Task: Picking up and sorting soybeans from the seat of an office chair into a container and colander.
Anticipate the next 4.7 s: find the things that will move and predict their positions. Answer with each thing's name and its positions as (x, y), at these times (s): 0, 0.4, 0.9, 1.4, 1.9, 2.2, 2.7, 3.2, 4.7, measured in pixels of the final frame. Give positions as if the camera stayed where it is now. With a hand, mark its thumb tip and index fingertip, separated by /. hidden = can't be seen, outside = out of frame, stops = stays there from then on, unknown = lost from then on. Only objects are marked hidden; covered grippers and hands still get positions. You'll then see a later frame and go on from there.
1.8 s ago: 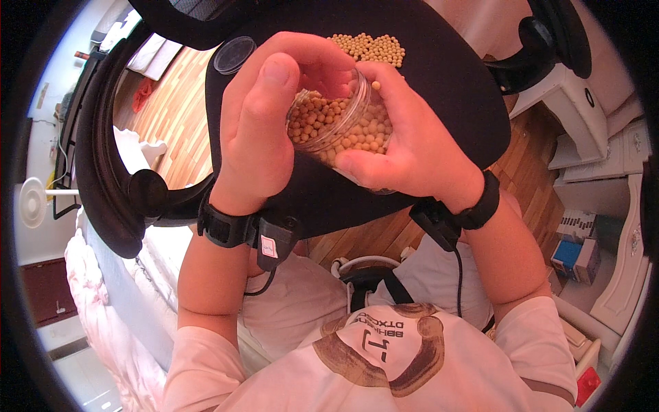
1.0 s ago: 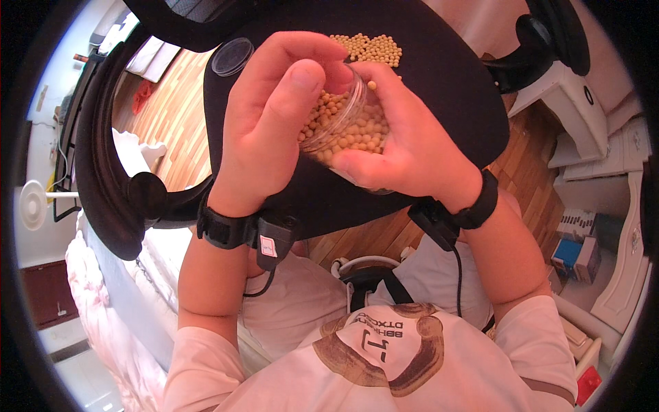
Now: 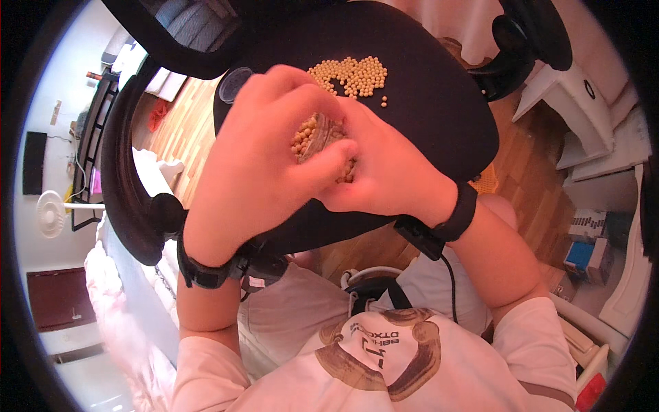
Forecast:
clear plastic jar of soybeans: (321, 146) (314, 134) (323, 113) (330, 127) stops
black office chair: (396, 108) (396, 108) (396, 108) (396, 108) (396, 108) (396, 108) (396, 108) (396, 108) (334, 177)
left hand: (330, 142)/(325, 110) (325, 127)/(319, 109) (347, 204)/(274, 94) (338, 174)/(240, 113) (472, 125)/(466, 92) (473, 123)/(464, 92) (476, 104)/(469, 87) (475, 95)/(469, 85) (310, 237)/(300, 209)
right hand: (316, 189)/(318, 110) (310, 186)/(316, 114) (316, 173)/(360, 80) (497, 98)/(492, 102) (484, 99)/(475, 84) (484, 93)/(474, 80) (482, 97)/(476, 84) (477, 91)/(478, 75) (584, 191)/(568, 180)

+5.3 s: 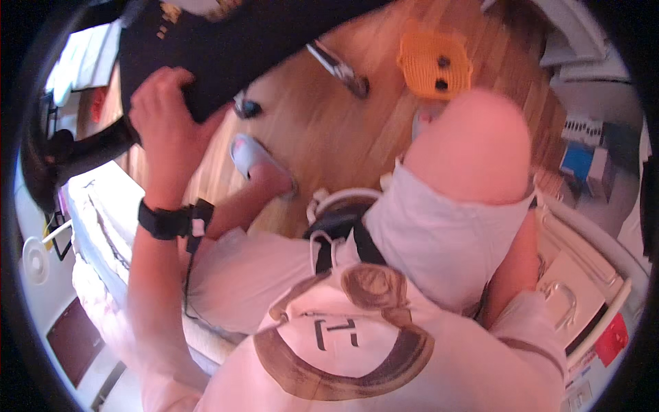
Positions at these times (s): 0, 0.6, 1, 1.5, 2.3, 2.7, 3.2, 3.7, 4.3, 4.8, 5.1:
black office chair: (232, 36) outside outside outside outside outside stops
left hand: (220, 104)/(186, 75) (226, 64)/(197, 33) (216, 43)/(193, 15) (193, 21)/(174, 1) (174, 23)/outside (153, 76)/(160, 57) (138, 134)/(140, 124) (154, 134)/(157, 123) (191, 113)/(197, 104) (213, 85)/(220, 72) (220, 85)/(227, 71)
right hand: (507, 109)/(496, 108) (490, 123)/(483, 125) (469, 131)/(463, 135) (456, 135)/(452, 139) (471, 139)/(470, 140) (461, 188)/(463, 189) (424, 199)/(426, 200) (340, 162)/(351, 150) (383, 248)/(385, 249) (381, 273)/(386, 276) (383, 272)/(390, 272)

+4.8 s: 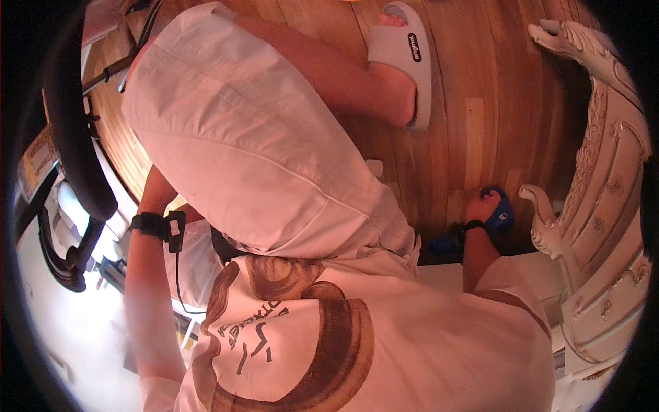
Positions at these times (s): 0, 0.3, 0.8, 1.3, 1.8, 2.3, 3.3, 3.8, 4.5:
left hand: (188, 168)/(186, 151) (193, 163)/(189, 146) (198, 176)/(197, 166) unknown
right hand: (479, 191)/(486, 191) (481, 191)/(487, 187) (484, 187)/(488, 188) (561, 96)/(565, 100) (558, 106)/(561, 110) (513, 65)/(518, 60) unknown

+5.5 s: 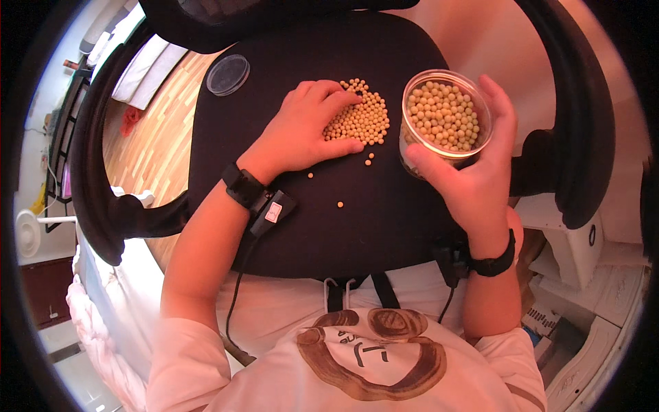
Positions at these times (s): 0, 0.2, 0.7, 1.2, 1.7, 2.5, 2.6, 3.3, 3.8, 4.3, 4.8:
clear plastic jar of soybeans: (443, 124) (446, 124) (443, 123) (443, 124) (445, 122) (443, 127) (443, 127) (442, 125) (435, 127) (433, 130) (429, 138)
pile of loose soybeans: (360, 116) (363, 117) (352, 129) (344, 137) stops
handful of soybeans: hidden hidden (332, 115) (321, 107) (318, 101) (310, 101) (309, 102) (310, 99) (312, 98) (310, 97) (400, 48)
left hand: (356, 148)/(355, 96) (354, 139)/(347, 115) (353, 117)/(333, 118) (341, 104)/(328, 111) (338, 96)/(324, 106) (329, 92)/(319, 108) (330, 93)/(318, 109) (330, 91)/(318, 106) (332, 90)/(321, 104) (331, 89)/(322, 105) (430, 40)/(427, 87)
right hand: (411, 149)/(480, 80) (414, 147)/(484, 81) (412, 156)/(477, 82) (416, 161)/(467, 84) (417, 158)/(468, 84) (414, 163)/(466, 87) (414, 166)/(465, 88) (412, 163)/(466, 87) (407, 176)/(462, 89) (406, 177)/(458, 90) (390, 180)/(438, 89)

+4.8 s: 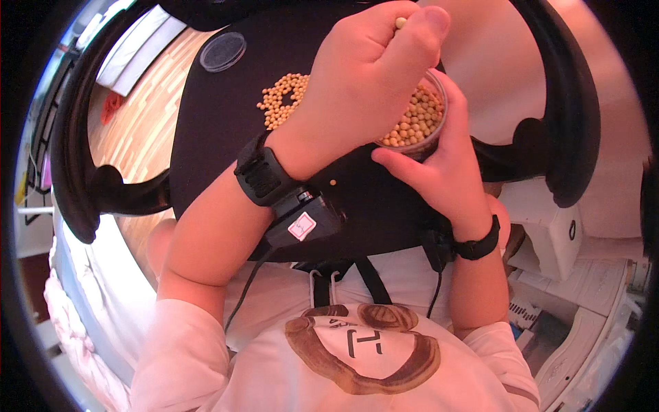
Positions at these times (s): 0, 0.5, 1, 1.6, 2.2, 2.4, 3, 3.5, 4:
clear plastic jar of soybeans: (417, 118) (410, 103) (409, 103) (408, 98) (403, 95) (413, 99) (438, 94) (460, 92) (456, 91)
pile of loose soybeans: (283, 99) (283, 99) (283, 99) (283, 99) (283, 99) (283, 99) (325, 100) (358, 104) (370, 94)
handful of soybeans: (399, 25) (420, 64) (413, 66) (436, 63) hidden hidden hidden hidden hidden
left hand: (428, 20)/(422, 62) (440, 8)/(433, 45) (430, 8)/(422, 44) outside/(437, 19) outside/(378, 21) (249, 63)/(259, 69) (329, 144)/(288, 76) (357, 145)/(352, 71) (381, 113)/(373, 61)
right hand: (378, 157)/(428, 71) (378, 138)/(428, 66) (380, 136)/(431, 67) (381, 136)/(432, 66) (381, 137)/(436, 67) (392, 140)/(444, 69) (408, 126)/(461, 69) (428, 108)/(483, 74) (426, 109)/(478, 69)

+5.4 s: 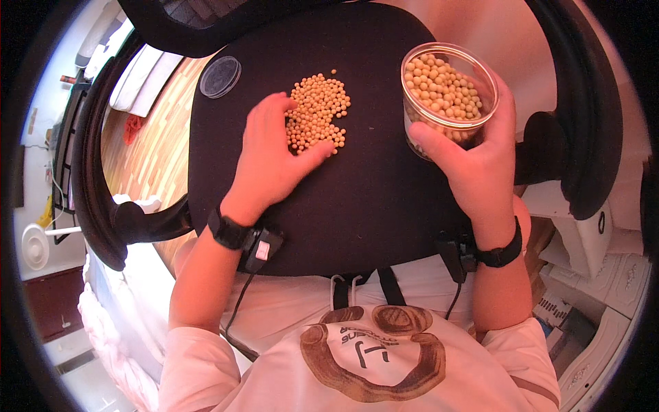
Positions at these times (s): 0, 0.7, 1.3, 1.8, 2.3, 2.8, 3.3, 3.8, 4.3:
clear plastic jar of soybeans: (448, 97) (439, 96) (438, 98) (434, 96) stops
round clear plastic lid: (220, 76) (220, 76) (220, 76) (220, 76) (220, 76) (220, 76) (209, 73) (200, 71) (277, 87)
pile of loose soybeans: (316, 112) (335, 102) (324, 110) (326, 109) (324, 117) stops
left hand: (323, 141)/(297, 106) (347, 123)/(328, 78) (329, 151)/(303, 79) (334, 150)/(304, 77) (342, 67)/(339, 69) (339, 67)/(332, 79) (264, 52)/(266, 52) (206, 78)/(198, 67) (264, 97)/(263, 77)
right hand: (417, 128)/(471, 66) (408, 131)/(462, 65) (410, 135)/(465, 67) (405, 134)/(459, 64) (404, 134)/(457, 64) (402, 132)/(457, 66) (402, 132)/(457, 66) (399, 133)/(458, 65) (403, 133)/(453, 63)

